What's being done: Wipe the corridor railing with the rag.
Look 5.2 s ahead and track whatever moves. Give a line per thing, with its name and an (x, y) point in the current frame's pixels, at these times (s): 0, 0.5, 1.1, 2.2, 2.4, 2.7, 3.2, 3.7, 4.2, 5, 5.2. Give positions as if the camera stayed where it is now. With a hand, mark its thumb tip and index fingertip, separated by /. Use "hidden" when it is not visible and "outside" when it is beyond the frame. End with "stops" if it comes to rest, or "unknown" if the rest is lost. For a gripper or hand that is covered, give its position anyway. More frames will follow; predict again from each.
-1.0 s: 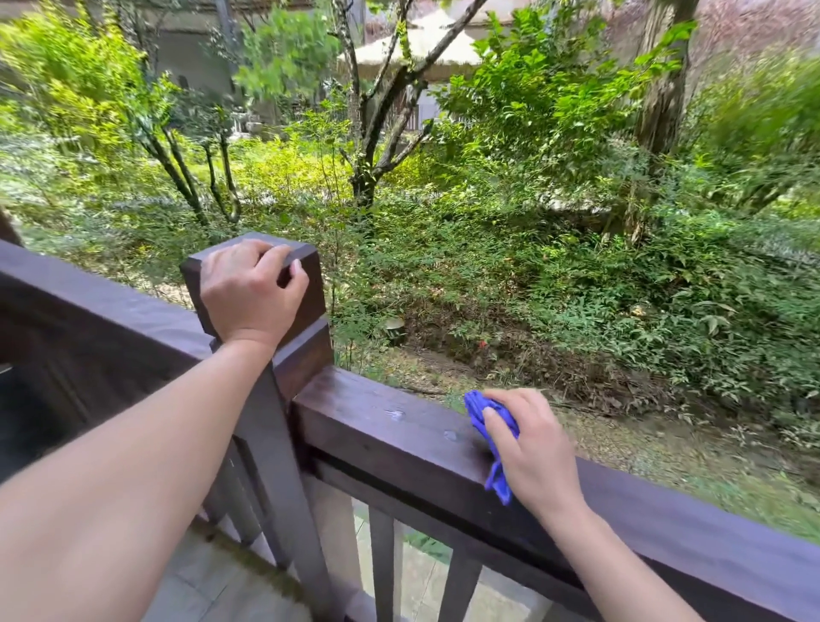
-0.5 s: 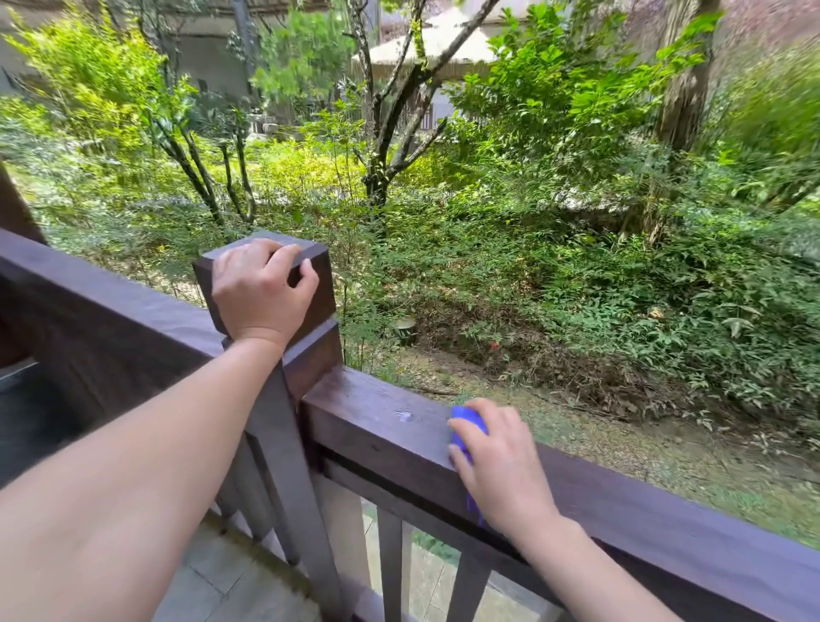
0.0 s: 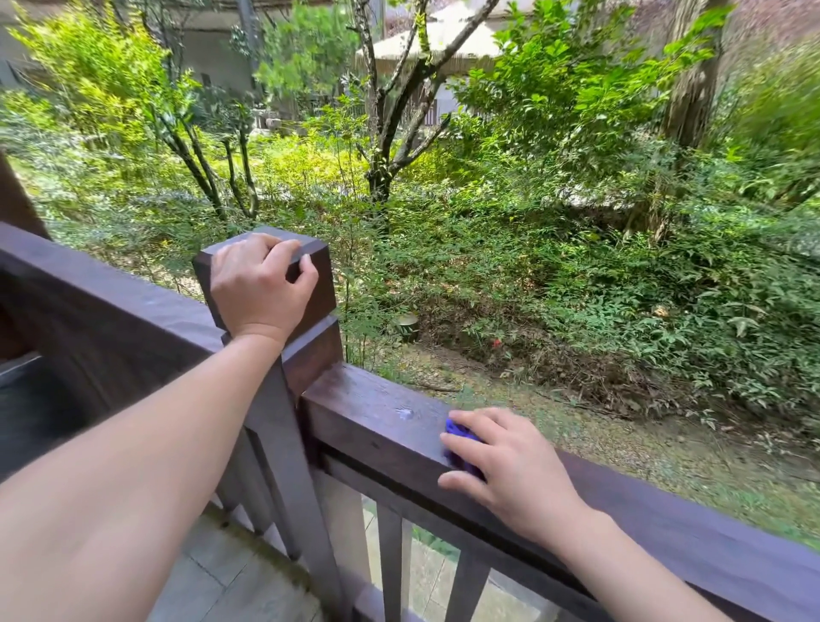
blue rag: (461, 439) (457, 401) (423, 397) (386, 388) (389, 387) (340, 397) (360, 378) (367, 397) (457, 430) outside outside
left hand: (296, 248)/(292, 244) (296, 249)/(292, 246) (295, 250)/(291, 247) (296, 251)/(291, 247) (295, 252)/(292, 248) (296, 253)/(293, 250) (297, 250)/(294, 248) (294, 250)/(291, 246) (304, 279)/(297, 249) (650, 526)/(663, 436) outside
right hand: (445, 462)/(446, 434) (444, 418)/(450, 417) (421, 404)/(425, 407) (382, 399)/(389, 405) (387, 396)/(393, 398) (346, 411)/(353, 413) (360, 387)/(365, 390) (365, 406)/(371, 413) (460, 434)/(463, 439) outside/(781, 618) outside

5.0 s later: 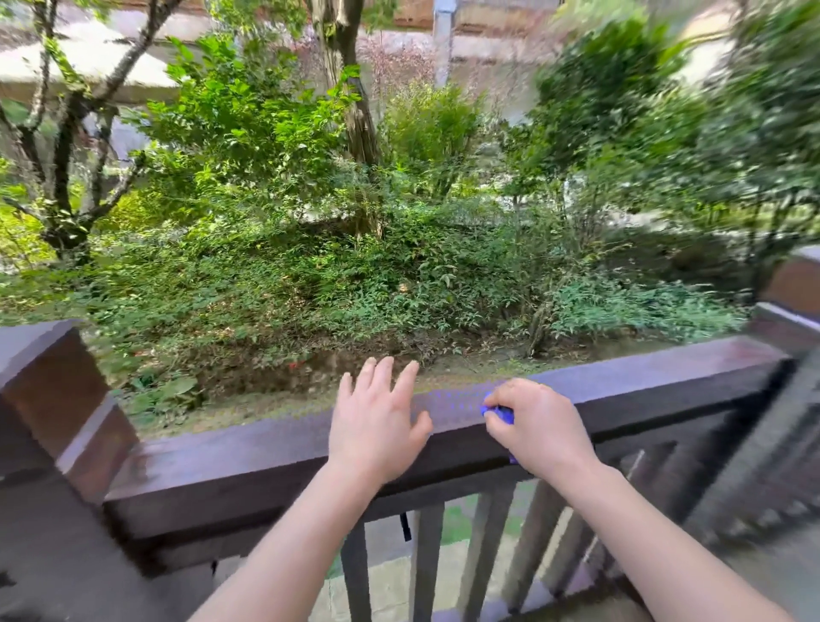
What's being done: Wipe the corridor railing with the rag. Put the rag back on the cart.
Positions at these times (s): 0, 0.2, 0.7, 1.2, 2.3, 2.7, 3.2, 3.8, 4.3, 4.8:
blue rag: (501, 415) (589, 422) outside outside outside outside outside outside outside outside
left hand: (424, 404)/(412, 353) (511, 408)/(500, 356) (797, 443)/(782, 388) outside outside outside outside outside outside outside
right hand: (489, 414)/(485, 409) (579, 419)/(571, 415) outside outside outside outside outside outside outside outside

